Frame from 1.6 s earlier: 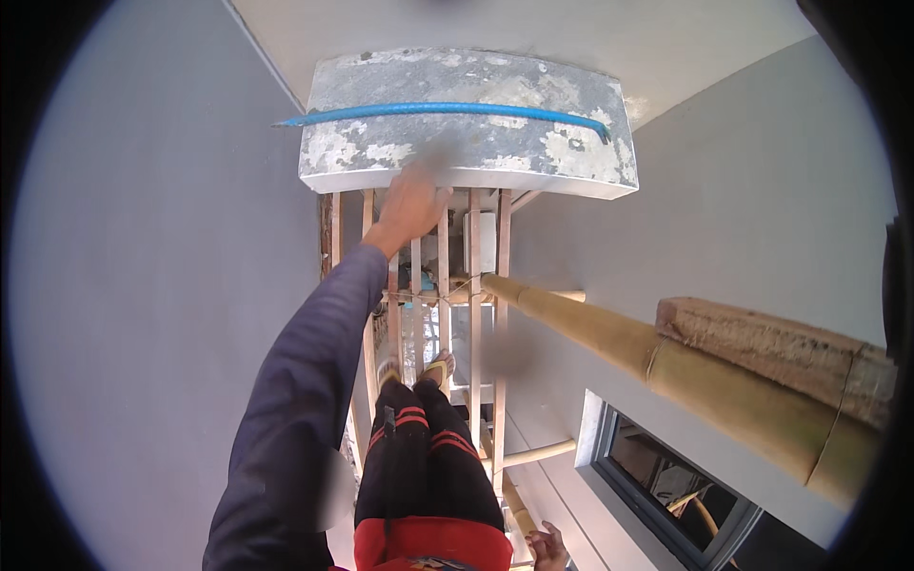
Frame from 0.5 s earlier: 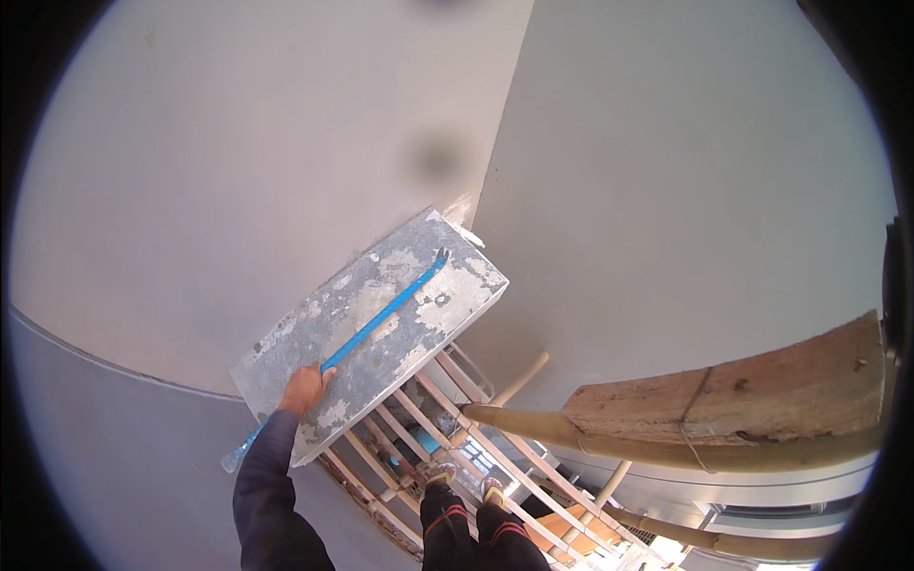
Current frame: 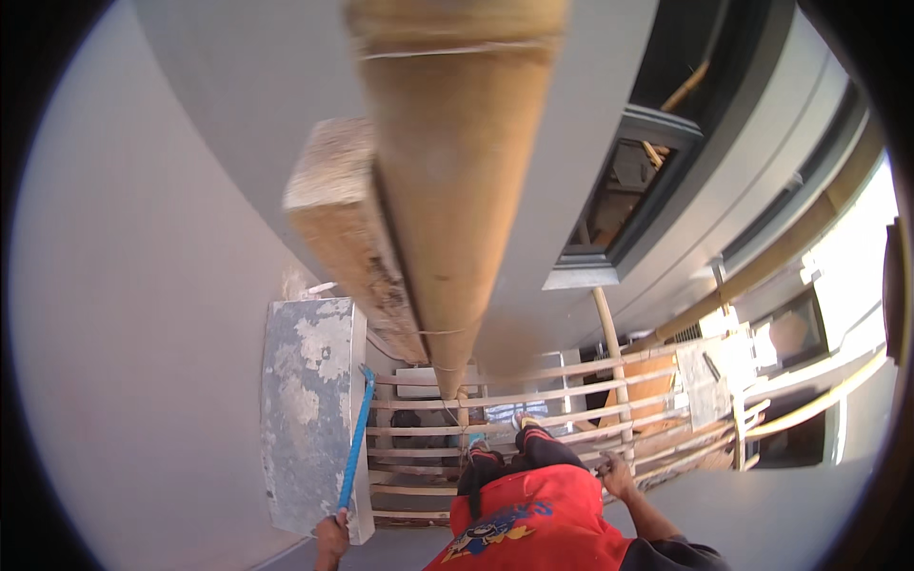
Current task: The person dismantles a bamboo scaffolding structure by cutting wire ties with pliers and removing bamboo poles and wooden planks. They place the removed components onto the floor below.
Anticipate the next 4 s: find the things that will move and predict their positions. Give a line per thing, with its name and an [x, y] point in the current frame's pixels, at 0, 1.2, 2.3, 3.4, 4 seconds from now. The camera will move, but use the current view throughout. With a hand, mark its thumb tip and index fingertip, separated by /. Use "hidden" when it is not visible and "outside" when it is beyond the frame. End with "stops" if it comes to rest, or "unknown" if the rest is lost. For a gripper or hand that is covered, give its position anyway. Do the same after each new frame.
blue crowbar: [351, 464] [707, 398] [853, 389] [781, 412] [766, 421]
left hand: [341, 510]/[343, 527] [638, 447]/[632, 443] [548, 442]/[545, 436] [729, 381]/[719, 380] [719, 368]/[711, 375]
right hand: [601, 467]/[602, 454] [670, 425]/[665, 417] [820, 405]/[825, 407] [772, 415]/[771, 418] [762, 425]/[760, 428]

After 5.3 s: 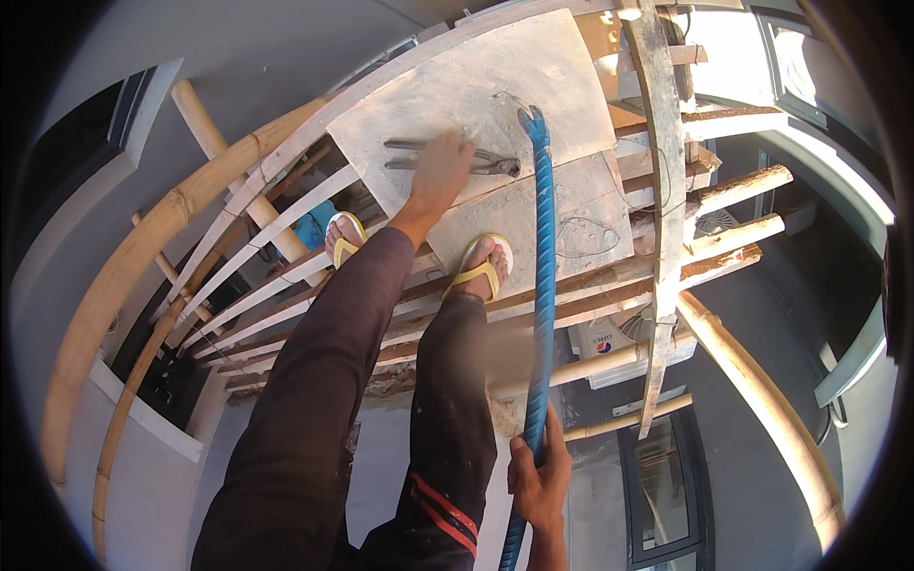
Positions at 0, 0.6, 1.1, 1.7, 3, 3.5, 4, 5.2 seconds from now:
blue crowbar: [544, 321] [525, 316] [525, 301] [520, 312] [551, 309] [546, 314] [543, 320] [509, 296]
black pincer pliers: [471, 158] [471, 158] [471, 158] [471, 158] [479, 146] [477, 131] [477, 136] [481, 138]
left hand: [460, 175]/[466, 147] [445, 171]/[458, 149] [462, 157]/[468, 126] [463, 157]/[464, 125] [472, 164]/[476, 135] [475, 154]/[479, 125] stops
right hand: [519, 441]/[541, 401] [521, 387]/[522, 354] [516, 376]/[533, 340] [508, 403]/[536, 362] [556, 448]/[589, 394] [544, 425]/[571, 378] [536, 413]/[559, 372] [498, 373]/[518, 348]

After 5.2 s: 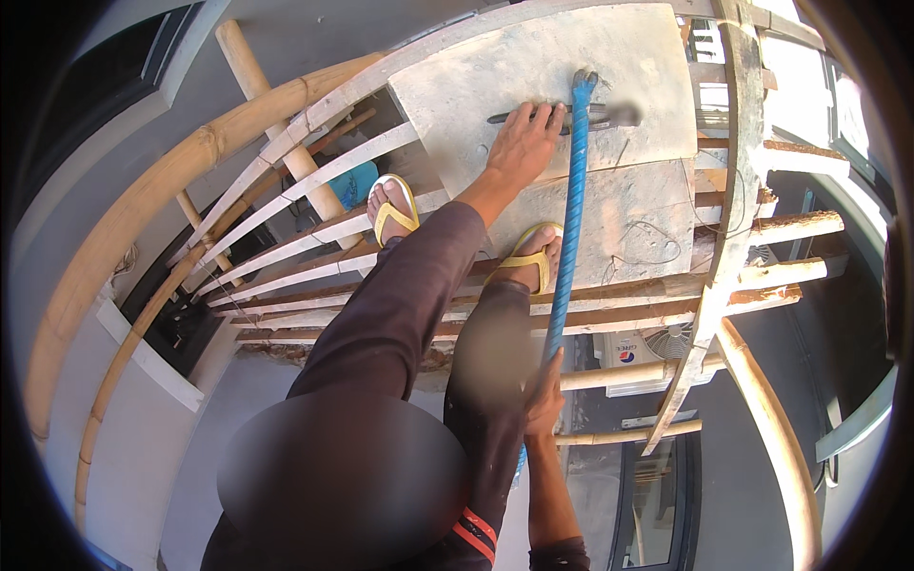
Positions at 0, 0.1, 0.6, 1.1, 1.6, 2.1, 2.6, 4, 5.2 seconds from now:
blue crowbar: [561, 293] [560, 286] [562, 262] [566, 291] [627, 397] [676, 381] [673, 263] [709, 159] [709, 159]
black pincer pliers: [567, 117] [567, 115] [584, 127] [584, 127] [584, 127] [596, 122] [571, 127] [637, 276] [662, 238]
small piece of tie wire: [598, 83] [598, 83] [598, 83] [588, 60] [620, 251] hidden hidden hidden hidden
left hand: [553, 138]/[559, 106] [554, 139]/[558, 107] [561, 60]/[547, 61] [581, 64]/[563, 72] [622, 261]/[614, 254] [539, 147]/[538, 100] [511, 157]/[501, 117] [578, 313]/[580, 263] [411, 121]/[425, 141]
right hand: [535, 373]/[562, 350] [533, 358]/[559, 336] [536, 340]/[549, 321] [534, 393]/[545, 373] [539, 466]/[545, 453] [579, 412]/[586, 405] [634, 284]/[648, 274] [632, 280]/[636, 272] [667, 223]/[687, 208]

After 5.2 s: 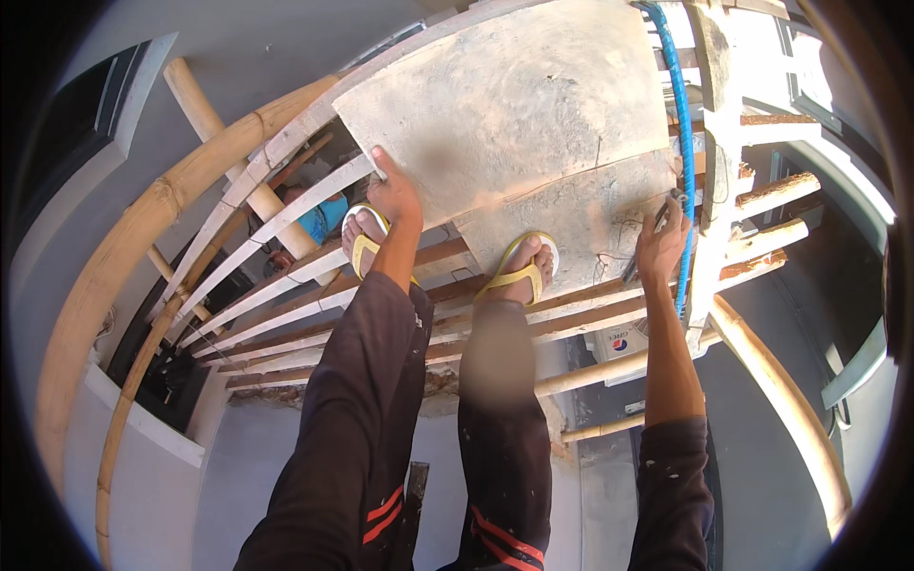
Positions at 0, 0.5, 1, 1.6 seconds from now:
black pincer pliers: [651, 236] [634, 251] [634, 251] hidden
rectangular plywood board: [503, 103] [470, 120] [459, 151] [385, 280]
left hand: [377, 147]/[393, 165] [342, 163]/[356, 190] [316, 210]/[331, 220] [229, 368]/[266, 342]
right hand: [650, 216]/[668, 199] [627, 144]/[649, 136] [622, 150]/[619, 146] [688, 255]/[659, 261]

